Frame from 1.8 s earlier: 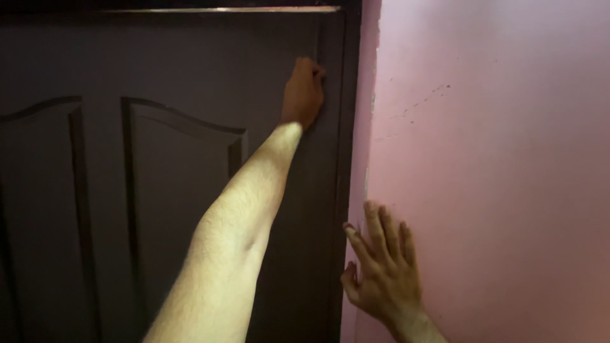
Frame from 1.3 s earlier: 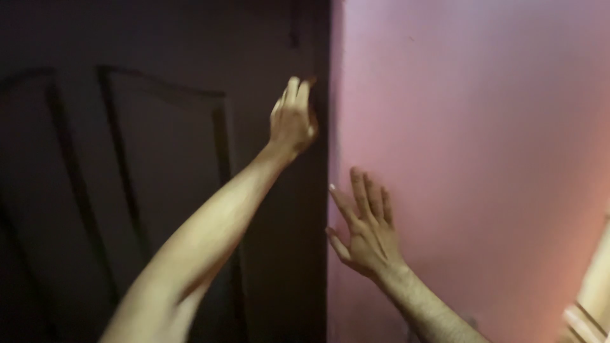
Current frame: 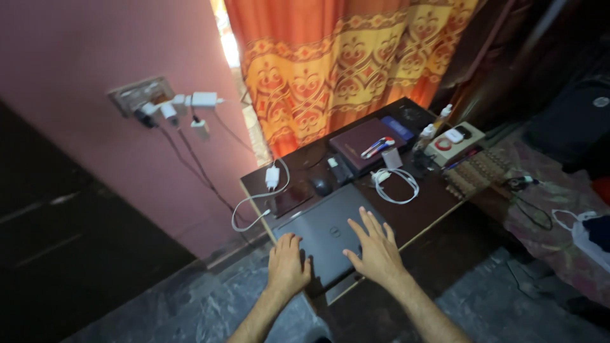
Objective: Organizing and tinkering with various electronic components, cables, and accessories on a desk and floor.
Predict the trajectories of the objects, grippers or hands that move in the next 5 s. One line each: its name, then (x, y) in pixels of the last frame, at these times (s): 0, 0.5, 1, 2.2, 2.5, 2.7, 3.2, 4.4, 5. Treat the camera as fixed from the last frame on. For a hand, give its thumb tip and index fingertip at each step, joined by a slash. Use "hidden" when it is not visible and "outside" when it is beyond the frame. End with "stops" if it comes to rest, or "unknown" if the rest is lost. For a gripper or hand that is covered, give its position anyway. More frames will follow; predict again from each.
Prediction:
black cable bundle with white charger: (529, 203) (529, 203) (529, 203) (529, 203) (529, 203) (529, 203) (529, 203) (490, 210) (492, 210)
left hand: (308, 261)/(299, 238) (318, 236)/(313, 214) (341, 224)/(335, 206) (472, 215)/(473, 203) (479, 213)/(481, 202) (490, 212)/(483, 209) (488, 207)/(488, 203) (482, 197)/(480, 197) (481, 192)/(473, 189)
right hand: (347, 254)/(350, 218) (348, 224)/(354, 194) (367, 218)/(371, 192) (478, 222)/(487, 204) (506, 210)/(518, 195) (524, 204)/(535, 193) (519, 206)/(527, 198) (494, 207)/(493, 203) (489, 206)/(491, 203)

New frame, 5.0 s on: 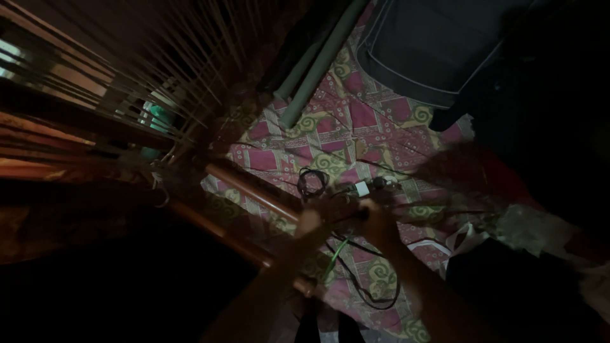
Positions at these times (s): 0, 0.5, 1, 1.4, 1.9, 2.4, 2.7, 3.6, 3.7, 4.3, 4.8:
black cable bundle with white charger: (353, 238) (360, 238) (368, 191) (370, 171) (339, 241) outside hidden outside outside outside outside
left hand: (326, 197)/(311, 189) (345, 212)/(347, 209) (379, 199)/(384, 190) (364, 194)/(363, 173) unknown
right hand: (352, 218)/(357, 208) (393, 196)/(400, 186) (393, 226)/(385, 208) (408, 207)/(404, 178) unknown

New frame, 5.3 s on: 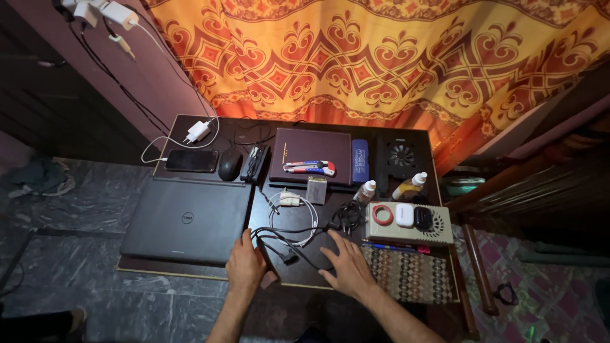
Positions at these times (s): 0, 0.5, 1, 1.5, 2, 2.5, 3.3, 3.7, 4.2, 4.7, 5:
black cable bundle with white charger: (284, 242) (285, 242) (289, 242) (294, 240) (261, 251) stops
small coiled black cable: (506, 294) (506, 294) (506, 294) (506, 294) (506, 294) (506, 294) (506, 294) (506, 294) (511, 302) (526, 305) (557, 307)
left hand: (257, 248)/(248, 230) (268, 260)/(249, 240) (273, 258)/(263, 241) (286, 260)/(283, 247) (354, 275)/(356, 257) (468, 330)/(470, 321) outside/(526, 340) (533, 316)/(526, 306) (504, 305)/(502, 294) (532, 304)/(526, 295) (541, 297)/(539, 296)
right hand: (323, 274)/(323, 249) (324, 265)/(327, 259) (329, 268)/(325, 262) (340, 261)/(337, 253) (388, 272)/(385, 263) (508, 329)/(511, 319) outside (569, 342)/(573, 342) (509, 319)/(515, 321) (525, 311)/(522, 316) (566, 313)/(559, 313)

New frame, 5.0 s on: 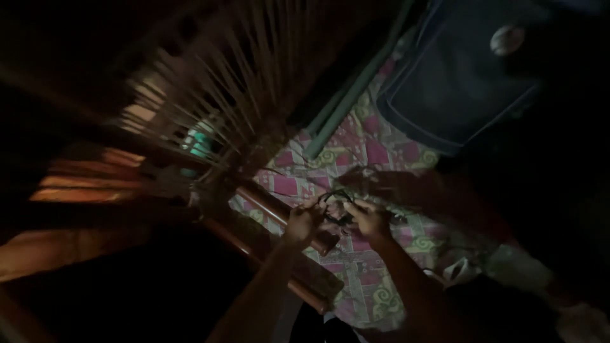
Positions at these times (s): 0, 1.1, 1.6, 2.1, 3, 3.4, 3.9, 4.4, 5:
small coiled black cable: (336, 207) (258, 325) outside outside outside outside outside outside outside
left hand: (322, 205)/(325, 200) outside outside outside outside outside outside outside outside
right hand: (348, 203)/(349, 201) (270, 334)/(270, 298) outside outside outside outside outside outside outside

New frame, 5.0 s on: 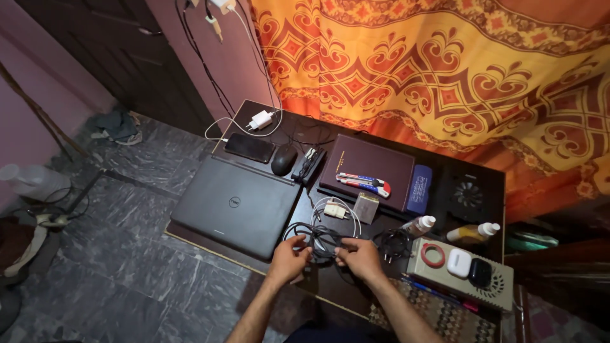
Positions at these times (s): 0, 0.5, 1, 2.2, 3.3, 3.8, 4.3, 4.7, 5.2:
small coiled black cable: (324, 244) (339, 252) stops
left hand: (309, 250)/(305, 237) (322, 247)/(322, 241) (363, 254)/(365, 248) outside outside outside outside outside outside
right hand: (337, 249)/(340, 242) (359, 245)/(365, 241) (394, 257)/(399, 251) outside outside outside outside outside outside

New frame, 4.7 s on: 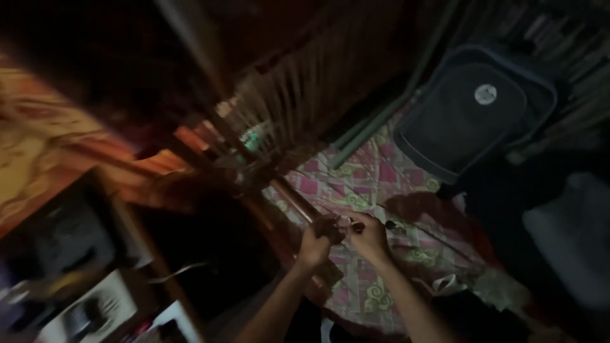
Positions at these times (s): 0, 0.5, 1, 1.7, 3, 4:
small clear tape roll: (343, 224) (261, 253) (116, 335) outside outside outside
left hand: (332, 233)/(336, 217) (244, 282)/(243, 250) outside outside outside (319, 282)/(328, 268)
right hand: (348, 227)/(345, 213) (271, 258)/(264, 240) (128, 336)/(122, 312) outside outside/(66, 334) (377, 266)/(376, 255)

